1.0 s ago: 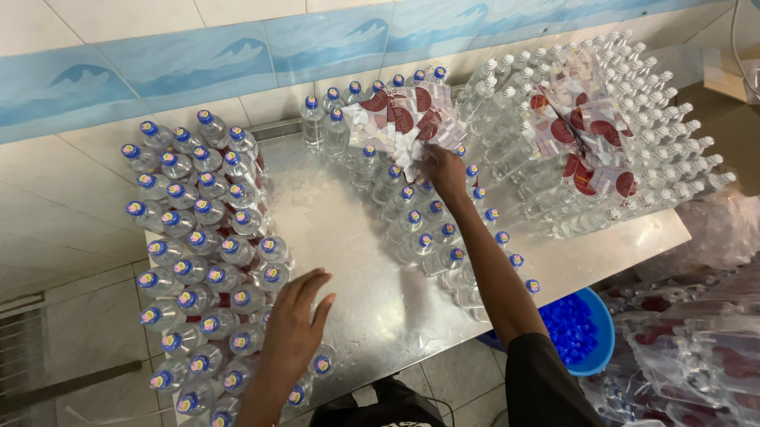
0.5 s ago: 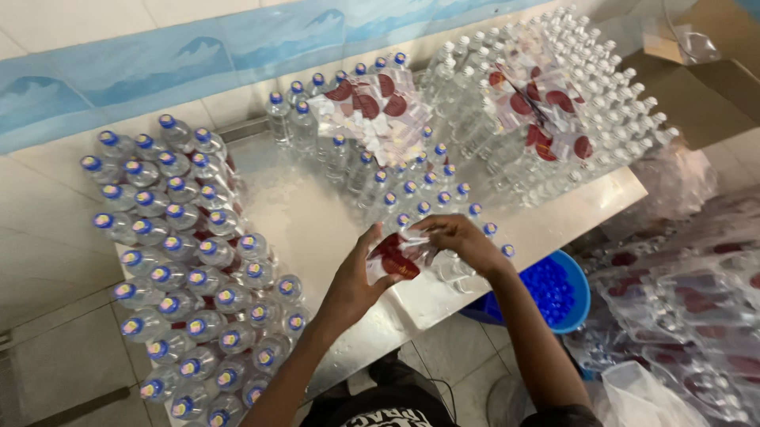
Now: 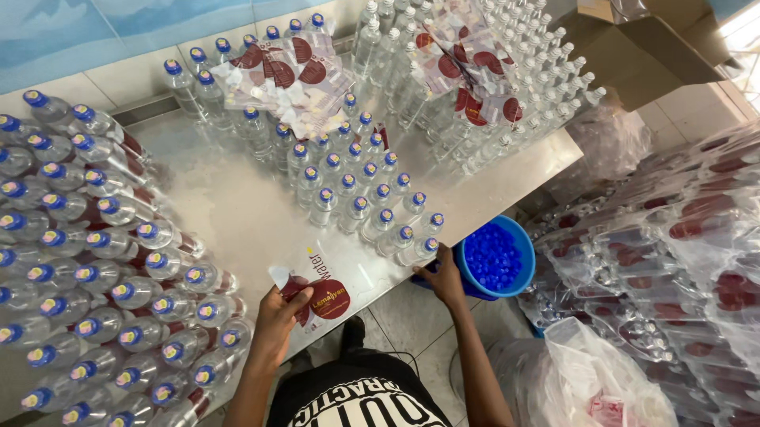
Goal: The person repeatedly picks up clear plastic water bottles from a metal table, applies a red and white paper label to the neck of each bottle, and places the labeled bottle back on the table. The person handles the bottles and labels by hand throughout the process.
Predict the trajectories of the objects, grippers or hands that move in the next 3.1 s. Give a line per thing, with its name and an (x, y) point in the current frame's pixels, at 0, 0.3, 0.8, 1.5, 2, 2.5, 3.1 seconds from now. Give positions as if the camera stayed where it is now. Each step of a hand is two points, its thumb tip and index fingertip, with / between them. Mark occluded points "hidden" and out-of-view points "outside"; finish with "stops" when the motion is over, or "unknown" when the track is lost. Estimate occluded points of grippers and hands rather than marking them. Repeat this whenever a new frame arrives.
red and white bottle label: (318, 292) (321, 302) (321, 292) (332, 289) (334, 291) (323, 286) (339, 288)
clear water bottle with blue cap: (418, 251) (417, 258) (335, 289) (333, 286) stops
left hand: (310, 290)/(306, 283) (315, 303)/(302, 294) (318, 298)/(301, 295) (330, 282)/(311, 280) (327, 285)/(325, 287) (305, 285)/(297, 285) (296, 296)/(301, 284)
right hand: (414, 267)/(437, 241) (407, 267)/(429, 248) (330, 300)/(330, 266) (384, 279)/(382, 256) (348, 302)/(347, 281) (349, 278)/(343, 266) (353, 288)/(345, 262)

